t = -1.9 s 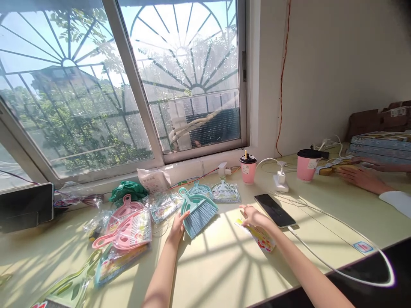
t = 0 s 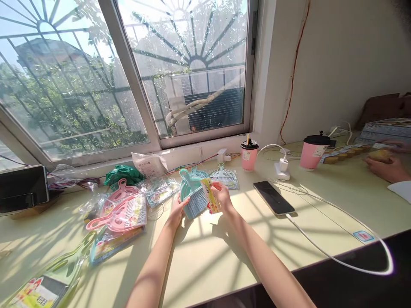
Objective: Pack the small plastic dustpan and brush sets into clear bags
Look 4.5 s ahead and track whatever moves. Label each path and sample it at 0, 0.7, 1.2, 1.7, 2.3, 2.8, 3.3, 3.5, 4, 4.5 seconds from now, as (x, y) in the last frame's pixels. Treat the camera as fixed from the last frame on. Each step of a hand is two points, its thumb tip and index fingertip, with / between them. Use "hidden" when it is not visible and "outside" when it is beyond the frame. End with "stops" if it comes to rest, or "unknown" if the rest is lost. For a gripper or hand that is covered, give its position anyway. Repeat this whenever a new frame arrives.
teal dustpan and brush set: (195, 194) (195, 192) (198, 194) (198, 193) (193, 189) (193, 189) (193, 189) (194, 190) (196, 190) (201, 184)
yellow printed label card: (211, 196) (197, 200) (198, 207) (200, 200) (197, 197) (199, 197) (198, 196) (199, 196) (201, 194) (206, 187)
left hand: (193, 196)/(189, 190) (189, 192)/(188, 192) (199, 204)/(193, 192) (198, 203)/(193, 188) (192, 200)/(188, 192) (193, 199)/(188, 192) (194, 197)/(189, 190) (194, 197)/(190, 192) (183, 189)/(179, 186) (175, 198)/(177, 203)
right hand: (204, 183)/(203, 184) (202, 194)/(207, 194) (198, 198)/(192, 195) (197, 208)/(192, 208) (204, 190)/(204, 191) (200, 193)/(199, 190) (200, 192)/(202, 193) (199, 192)/(202, 194) (202, 192)/(206, 192) (208, 188)/(214, 187)

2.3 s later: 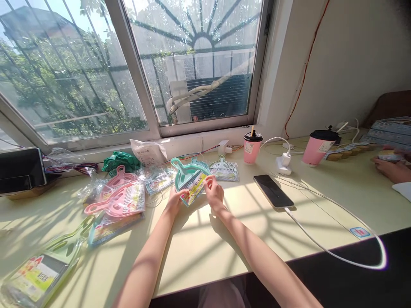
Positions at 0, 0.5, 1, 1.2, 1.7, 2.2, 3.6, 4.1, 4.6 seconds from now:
teal dustpan and brush set: (191, 180) (192, 179) (192, 179) (193, 180) (195, 181) (200, 175) (194, 187) (190, 189) (188, 182)
yellow printed label card: (195, 187) (198, 187) (197, 186) (197, 187) (200, 184) (205, 178) (198, 191) (194, 192) (195, 189)
clear plastic bag: (159, 180) (159, 180) (159, 180) (159, 180) (159, 180) (162, 181) (158, 173) (162, 163) (155, 156)
left hand: (191, 190)/(187, 182) (192, 189)/(186, 182) (193, 188)/(188, 180) (193, 187)/(188, 183) (182, 179)/(178, 175) (174, 188)/(176, 192) (160, 187)/(167, 181) (169, 182)/(178, 180) (168, 171)/(143, 164)
right hand: (203, 181)/(203, 181) (199, 183)/(198, 181) (199, 182)/(201, 183) (198, 182)/(201, 185) (201, 183)/(205, 183) (207, 179)/(213, 178) (198, 189)/(201, 185) (194, 190)/(199, 186) (193, 184)/(198, 183)

